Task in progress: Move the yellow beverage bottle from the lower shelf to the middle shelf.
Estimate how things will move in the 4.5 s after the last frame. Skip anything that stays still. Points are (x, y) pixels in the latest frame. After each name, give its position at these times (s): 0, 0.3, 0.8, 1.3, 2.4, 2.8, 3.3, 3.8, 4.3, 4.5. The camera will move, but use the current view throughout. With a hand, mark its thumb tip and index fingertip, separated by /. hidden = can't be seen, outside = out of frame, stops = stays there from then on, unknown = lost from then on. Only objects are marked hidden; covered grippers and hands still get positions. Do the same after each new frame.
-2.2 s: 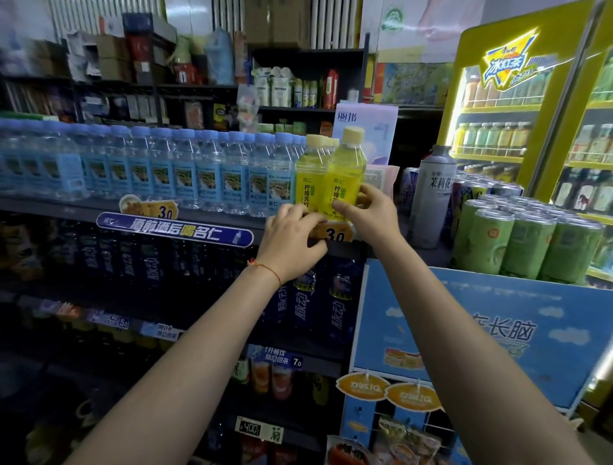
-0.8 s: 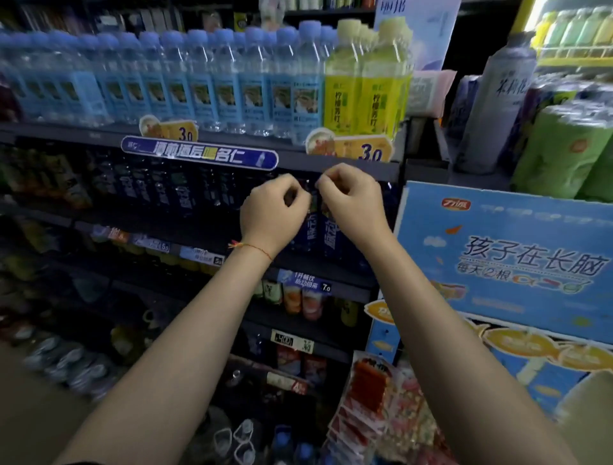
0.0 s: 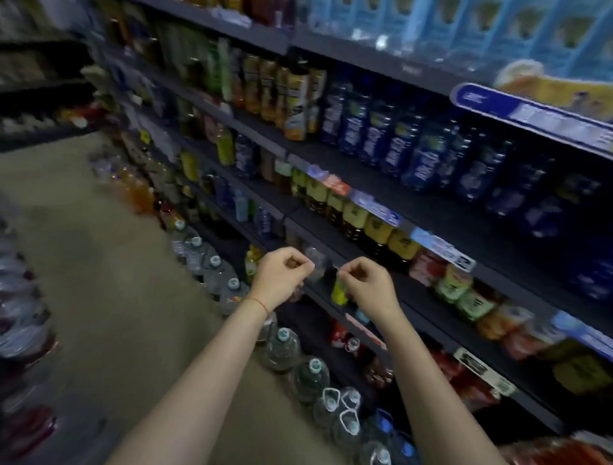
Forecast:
yellow beverage bottle: (225, 147) (225, 147) (225, 147) (224, 143) (198, 156) (262, 116) outside outside outside outside
left hand: (311, 267)/(310, 271) (229, 219)/(230, 225) (196, 156)/(200, 162) (189, 139)/(194, 143) (192, 147)/(197, 149) (243, 120)/(253, 107) outside outside outside outside
right hand: (338, 273)/(339, 278) (258, 225)/(255, 233) (217, 164)/(215, 167) (210, 135)/(230, 137) (194, 126)/(201, 148) (249, 133)/(263, 121) outside outside outside outside

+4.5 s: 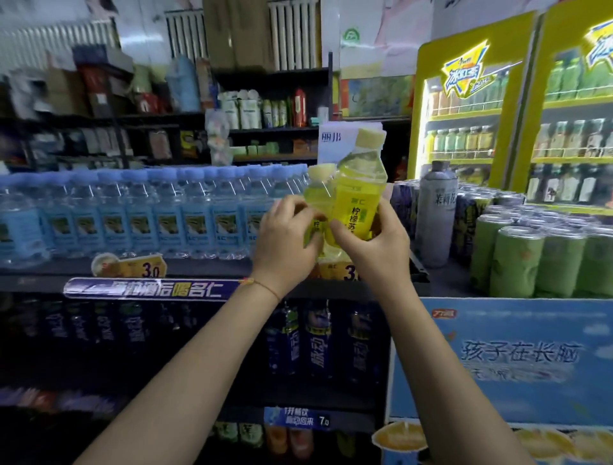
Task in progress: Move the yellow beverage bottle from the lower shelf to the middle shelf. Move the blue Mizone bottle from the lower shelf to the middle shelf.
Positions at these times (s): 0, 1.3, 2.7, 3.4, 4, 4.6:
yellow beverage bottle: (356, 194) (363, 194) (329, 222) hidden hidden hidden
left hand: (314, 230)/(317, 218) (325, 229)/(319, 188) (192, 295)/(202, 299) outside outside outside
right hand: (333, 221)/(347, 206) (346, 211)/(353, 206) (214, 291)/(212, 295) outside outside outside

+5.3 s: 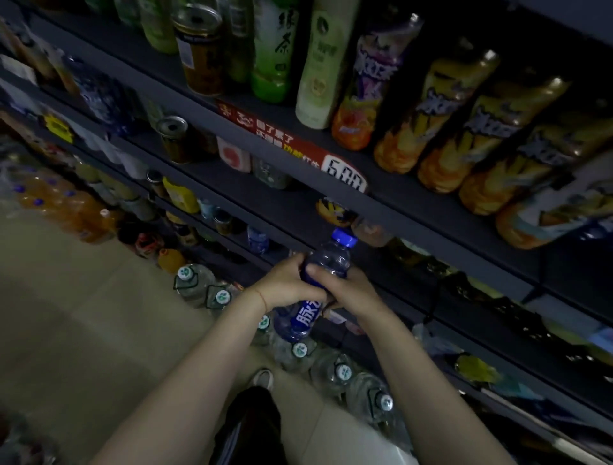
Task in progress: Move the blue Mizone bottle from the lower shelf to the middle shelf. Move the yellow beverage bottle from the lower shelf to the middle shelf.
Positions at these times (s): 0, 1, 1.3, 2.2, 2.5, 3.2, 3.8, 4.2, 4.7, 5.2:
blue Mizone bottle: (314, 286) outside outside outside outside stops
yellow beverage bottle: hidden (486, 373) (486, 373) (486, 373) (486, 373) (486, 373) (477, 410) outside hidden hidden
left hand: (326, 299)/(321, 271) outside outside outside outside (469, 399)/(475, 407) (479, 403)/(474, 399) outside unknown
right hand: (308, 270)/(310, 269) outside outside outside outside (493, 405)/(498, 386) (479, 411)/(477, 401) outside unknown

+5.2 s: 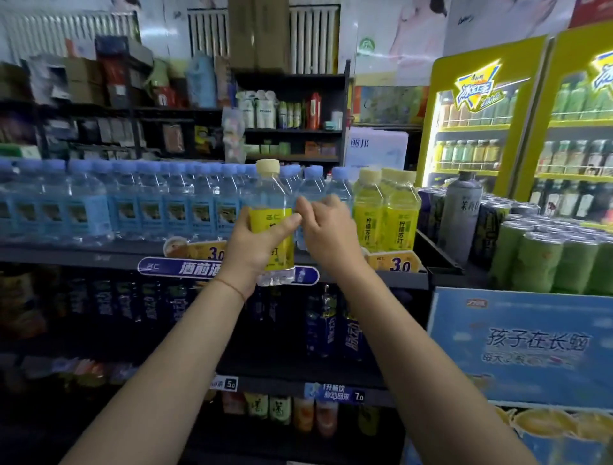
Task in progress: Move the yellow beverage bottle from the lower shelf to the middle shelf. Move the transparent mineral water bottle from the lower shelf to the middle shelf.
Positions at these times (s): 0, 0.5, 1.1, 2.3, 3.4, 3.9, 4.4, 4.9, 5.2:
yellow beverage bottle: (269, 224) (268, 225) (263, 225) (335, 219) stops
clear water bottle with light blue label: (339, 190) (332, 223) (303, 218) stops
left hand: (303, 216)/(282, 212) (294, 217)/(277, 207) (288, 217)/(269, 205) (313, 239)/(286, 211) (230, 306)/(241, 316) outside outside outside (68, 415)/(89, 425)
right hand: (301, 199)/(296, 222) (320, 172)/(333, 171) (291, 171)/(308, 178) (322, 175)/(344, 171) (249, 330)/(261, 343) outside outside outside (59, 456)/(75, 430)

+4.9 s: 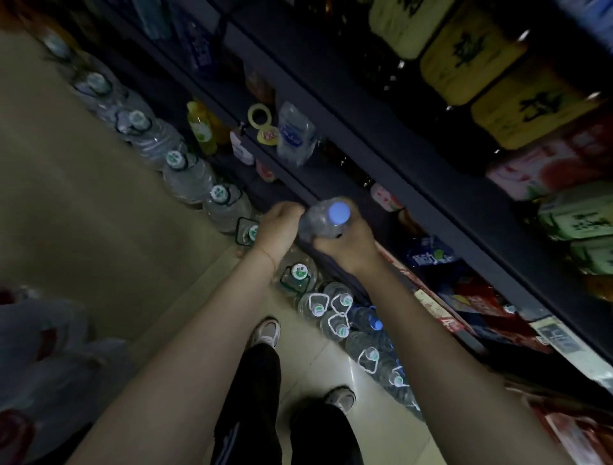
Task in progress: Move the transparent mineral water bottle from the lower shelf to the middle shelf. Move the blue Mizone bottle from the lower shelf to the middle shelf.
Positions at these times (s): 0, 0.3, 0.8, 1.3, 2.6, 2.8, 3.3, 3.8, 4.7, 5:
clear water bottle with light blue label: (322, 221) (326, 165) hidden hidden hidden hidden hidden hidden hidden hidden
left hand: (297, 210)/(306, 212) outside/(376, 81) unknown
right hand: (315, 242)/(325, 215) (325, 140)/(350, 72) unknown

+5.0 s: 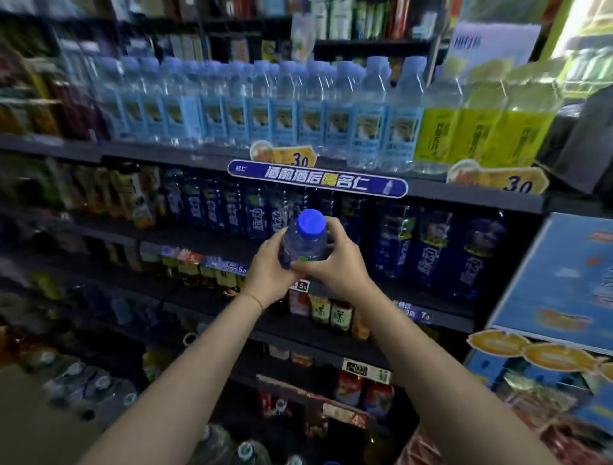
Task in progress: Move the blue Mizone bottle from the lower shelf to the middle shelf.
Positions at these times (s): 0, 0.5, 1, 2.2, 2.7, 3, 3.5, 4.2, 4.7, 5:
blue Mizone bottle: (306, 242) (298, 222) (302, 219) hidden hidden hidden hidden (300, 216) stops
blue Mizone bottle: hidden hidden hidden (146, 316) (146, 316) (148, 312) (121, 319) (203, 231) (318, 226) (327, 224)
left hand: (308, 268)/(300, 233) (297, 242)/(293, 230) (293, 241)/(288, 215) (148, 340)/(151, 347) (129, 327)/(130, 331) (121, 341)/(122, 344) (119, 339)/(119, 328) (202, 244)/(206, 230) (308, 243)/(305, 234) (314, 241)/(319, 225)
right hand: (293, 265)/(311, 225) (288, 229)/(309, 216) (307, 237)/(319, 226) (164, 348)/(164, 354) (136, 318)/(154, 314) (135, 316)/(160, 312) (100, 330)/(113, 332) (195, 262)/(214, 242) (302, 246)/(321, 241) (326, 243)/(343, 234)

